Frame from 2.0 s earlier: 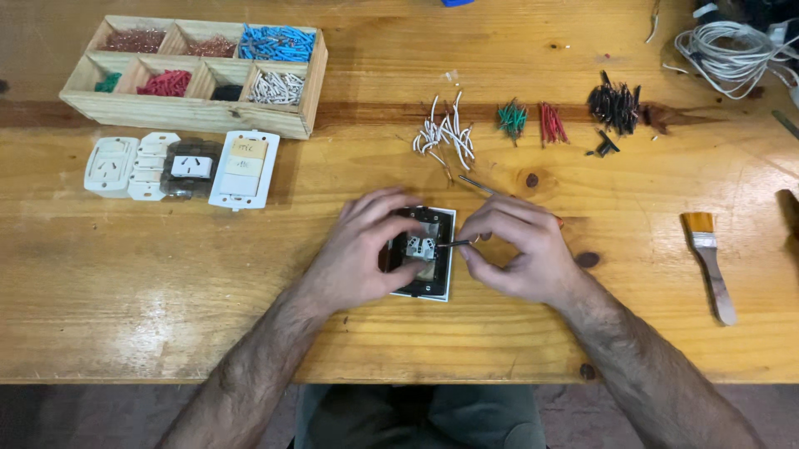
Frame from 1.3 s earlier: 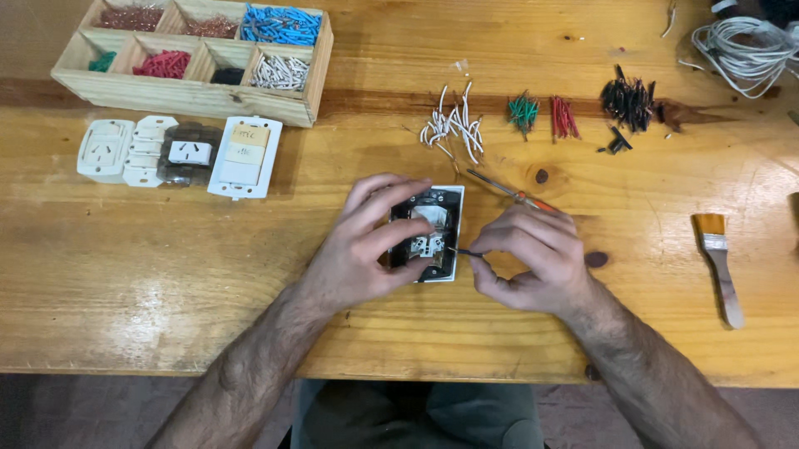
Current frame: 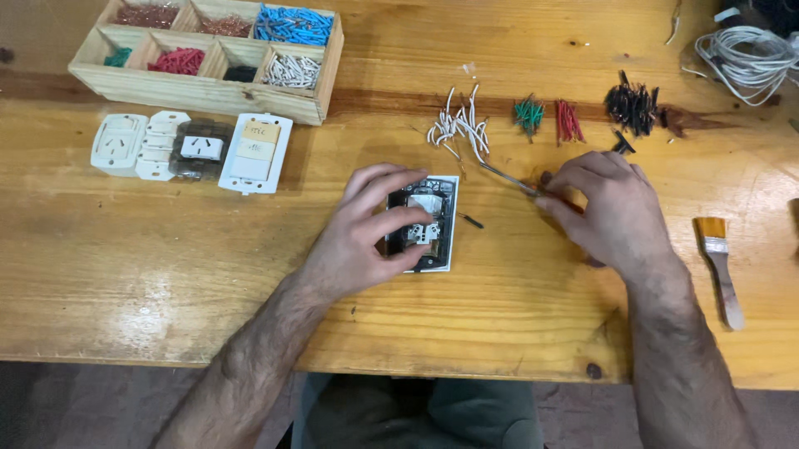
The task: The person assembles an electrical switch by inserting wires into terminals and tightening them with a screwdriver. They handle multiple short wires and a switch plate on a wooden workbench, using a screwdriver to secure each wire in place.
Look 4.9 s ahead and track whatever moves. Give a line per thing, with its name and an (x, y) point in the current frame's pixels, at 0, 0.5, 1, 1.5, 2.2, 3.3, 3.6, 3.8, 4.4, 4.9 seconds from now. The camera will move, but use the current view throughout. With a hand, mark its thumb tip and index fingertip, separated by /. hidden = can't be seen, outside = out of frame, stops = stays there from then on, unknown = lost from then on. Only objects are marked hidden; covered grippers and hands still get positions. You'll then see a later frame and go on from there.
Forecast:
black and white switch plate: (422, 224) (423, 226) (429, 235) (432, 238) (432, 244) (423, 232) stops
orange-handled screwdriver: (531, 190) (533, 195) (506, 224) (506, 231) (505, 229) (525, 198) stops
short black wire: (472, 221) (472, 221) (472, 221) (472, 221) (472, 221) (468, 218) (483, 215) (472, 220) (448, 247) (443, 252)
left hand: (433, 242)/(426, 221) (434, 245)/(429, 223) (433, 254)/(442, 233) (435, 259)/(444, 237) (433, 262)/(441, 241) (431, 254)/(432, 229) (425, 251)/(428, 226) (422, 248)/(425, 224) (426, 252)/(433, 230) (430, 253)/(432, 233)
right hand: (543, 199)/(553, 188) (540, 211)/(544, 193) (515, 227)/(511, 212) (507, 228)/(505, 228) (500, 242)/(504, 218) (466, 231)/(477, 217) (481, 220)/(480, 215) (480, 219)/(480, 215) (450, 244)/(450, 244) (445, 247)/(451, 254)

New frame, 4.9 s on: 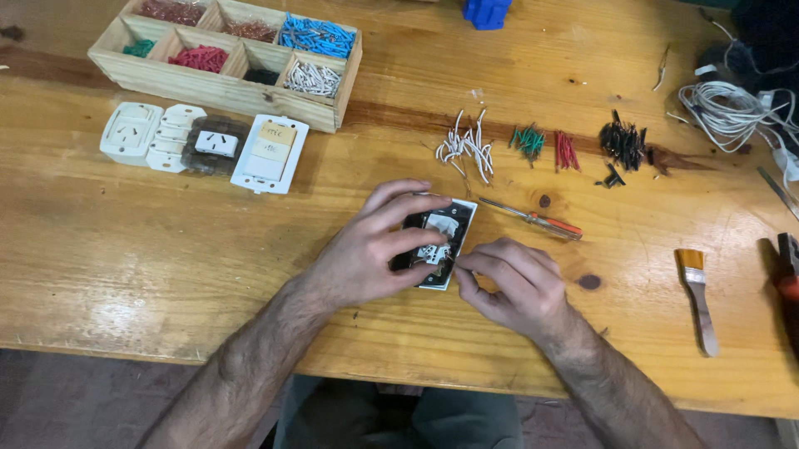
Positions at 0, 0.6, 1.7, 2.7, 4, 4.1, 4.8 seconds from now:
orange-handled screwdriver: (531, 217) (531, 217) (531, 217) (531, 217) (506, 241) (503, 241) (500, 250)
left hand: (438, 263)/(443, 243) (442, 267)/(448, 245) (451, 269)/(453, 251) (448, 267)/(451, 248) (435, 259)/(453, 214) (435, 256)/(459, 219) (435, 257)/(461, 234)
right hand: (456, 258)/(462, 264) (456, 263)/(461, 273) (458, 261)/(453, 263) (463, 255)/(464, 253) (515, 244)/(512, 234) (514, 246)/(506, 234) (501, 265)/(503, 248)

